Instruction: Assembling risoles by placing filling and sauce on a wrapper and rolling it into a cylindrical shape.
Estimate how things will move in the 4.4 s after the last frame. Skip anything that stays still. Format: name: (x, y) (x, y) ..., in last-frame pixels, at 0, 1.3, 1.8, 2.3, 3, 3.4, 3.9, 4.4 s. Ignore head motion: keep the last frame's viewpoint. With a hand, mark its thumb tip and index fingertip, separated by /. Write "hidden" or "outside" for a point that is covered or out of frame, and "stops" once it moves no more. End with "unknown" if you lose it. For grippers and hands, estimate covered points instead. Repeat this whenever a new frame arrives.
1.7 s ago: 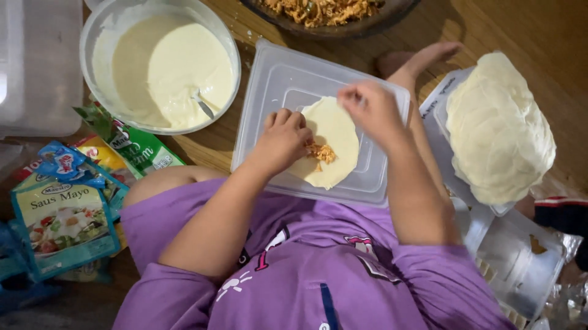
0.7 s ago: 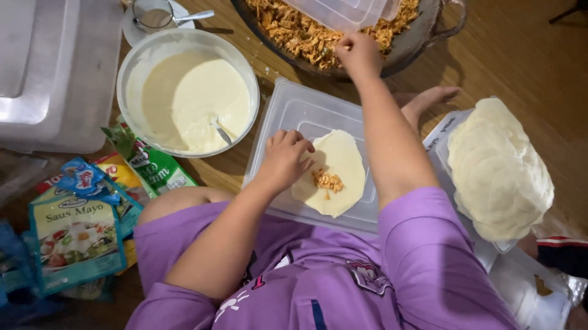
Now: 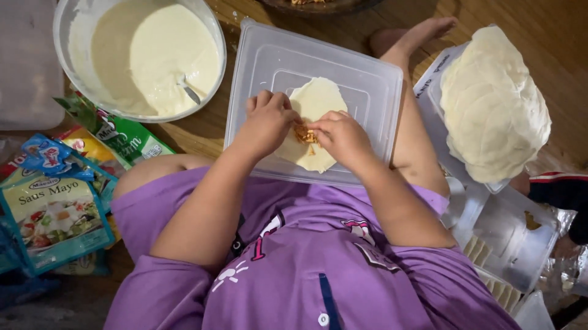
thin pale risole wrapper: (312, 123) (312, 123) (312, 123) (312, 123) (312, 123) (312, 123) (322, 131) (322, 129)
metal spoon: (189, 91) (157, 101) (279, 104) (341, 144) (248, 59) (213, 87) stops
left hand: (290, 125)/(294, 125) (192, 65)/(187, 51) (221, 77)/(209, 63) (271, 95)/(268, 77) (287, 131)/(293, 123) (291, 129)/(298, 120) (293, 151)/(299, 134) (303, 151)/(300, 145)
right hand: (317, 134)/(311, 131) (168, 91)/(178, 96) (307, 115)/(302, 110) (373, 167)/(373, 164) (288, 77)/(281, 70) (310, 95)/(294, 86) (339, 159)/(335, 154) (324, 178)/(329, 162)

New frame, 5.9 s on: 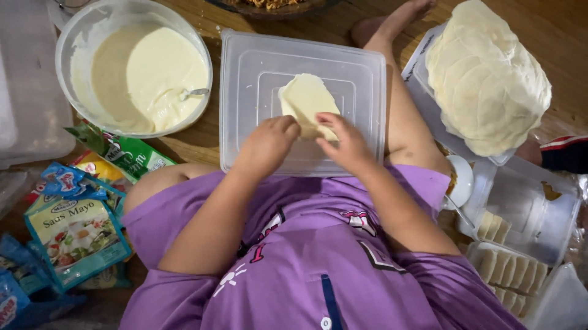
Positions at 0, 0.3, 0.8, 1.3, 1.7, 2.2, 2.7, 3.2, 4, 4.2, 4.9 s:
thin pale risole wrapper: (309, 108) (316, 107) (313, 110) (311, 109) (312, 111) (315, 107) (320, 101) (319, 101) (324, 98) (323, 91) (340, 126)
left hand: (287, 137)/(294, 130) (312, 155)/(317, 131) (301, 151)/(298, 125) (298, 144)/(299, 129) (299, 143)/(302, 129) (304, 127)/(297, 111) (301, 103)/(304, 89) (301, 115)/(311, 100) (308, 97)/(311, 92) (304, 103)/(310, 80) (282, 106)/(340, 110)
right hand: (319, 141)/(319, 115) (339, 143)/(340, 138) (323, 135)/(315, 130) (307, 143)/(309, 129) (308, 145)/(311, 130) (317, 126)/(319, 122) (330, 108)/(329, 103) (321, 117)/(321, 100) (334, 100)/(330, 93) (326, 108)/(330, 82) (322, 175)/(329, 113)

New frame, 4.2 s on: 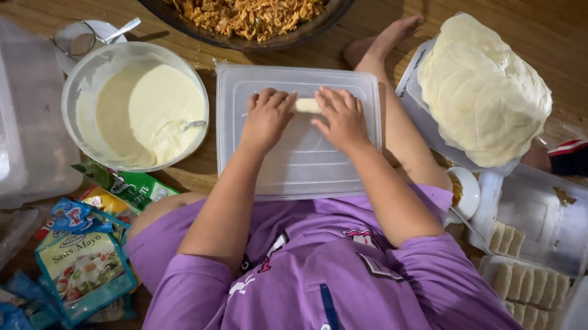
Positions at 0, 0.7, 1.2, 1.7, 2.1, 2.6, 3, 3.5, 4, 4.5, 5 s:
thin pale risole wrapper: (306, 105) (314, 136) (439, 165) (513, 214) (497, 205) hidden hidden hidden hidden hidden hidden
thin round risole wrapper: hidden hidden hidden hidden hidden hidden (478, 44) (471, 33) (362, 66) (303, 156) (295, 108)
left hand: (291, 117)/(294, 96) (265, 124)/(321, 122) (366, 185)/(379, 156) (246, 150)/(249, 145) (245, 155)/(250, 145) (212, 146)/(197, 130) (214, 129)/(200, 114) (224, 130)/(210, 116) (237, 151)/(222, 117) (273, 162)/(271, 159) (267, 115)/(267, 110)
right hand: (313, 120)/(314, 96) (305, 185)/(306, 126) (441, 166)/(444, 148) (507, 218)/(511, 215) (500, 203)/(507, 209) (503, 52)/(506, 55) (503, 35)/(510, 38) (504, 22)/(507, 25) (414, 47)/(401, 32) (326, 161)/(329, 148) (325, 113)/(324, 105)

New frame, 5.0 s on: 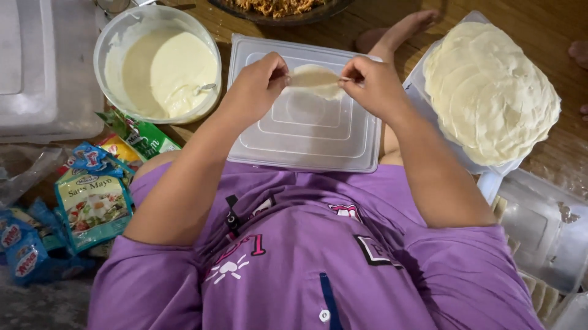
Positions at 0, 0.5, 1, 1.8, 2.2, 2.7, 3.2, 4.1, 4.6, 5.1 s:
thin round risole wrapper: (313, 82) (299, 111) (315, 115) stops
pinch of shredded orange filling: hidden hidden hidden hidden hidden outside outside (312, 128) stops
left hand: (286, 80)/(286, 76) (287, 160)/(285, 153) (254, 86)/(249, 66) (260, 89)/(257, 76) (258, 89)/(256, 76) (259, 81)/(256, 70) (258, 85)/(257, 71) (303, 132)/(296, 125) (297, 130)/(293, 127) (302, 129)/(299, 125)
right hand: (344, 87)/(344, 78) (330, 142)/(329, 133) outside outside outside outside outside (316, 129)/(313, 120) (322, 130)/(322, 125) (325, 98)/(318, 91)

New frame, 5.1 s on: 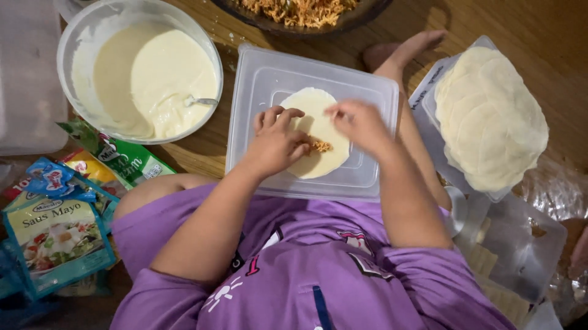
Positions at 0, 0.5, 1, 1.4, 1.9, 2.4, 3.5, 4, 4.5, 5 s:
pinch of shredded orange filling: (319, 145) (319, 145) (319, 145) (310, 145) (317, 143) (317, 143) (323, 144) (317, 144) (317, 144) (307, 140)
strip of orange shredded chicken: hidden hidden (328, 70) (318, 143) (342, 93) hidden hidden hidden hidden hidden
left hand: (307, 149)/(303, 144) (287, 117)/(282, 107) (283, 121)/(283, 113) (315, 153)/(309, 134) (313, 142)/(303, 133) (290, 121)/(286, 114) (318, 153)/(314, 142) (320, 152)/(304, 129) (300, 155)/(298, 126) (302, 149)/(294, 134)
right hand: (335, 121)/(329, 113) (329, 19)/(327, 19) (339, 71)/(334, 69) (323, 149)/(322, 142) (354, 85)/(354, 80) unknown

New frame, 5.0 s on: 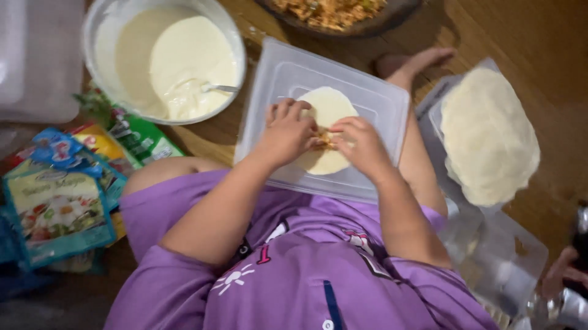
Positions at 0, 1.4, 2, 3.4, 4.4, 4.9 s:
metal spoon: (220, 88) (172, 115) (314, 105) (349, 139) (348, 101) (204, 79)
left hand: (317, 147)/(311, 131) (285, 113)/(284, 116) (302, 110)/(288, 104) (302, 129)/(309, 133) (299, 159)/(301, 144) (293, 169)/(299, 160)
right hand: (334, 142)/(330, 129) (193, 113)/(193, 113) (342, 123)/(337, 116) (372, 164)/(371, 160) (376, 127)/(372, 122) (242, 78)/(234, 61)

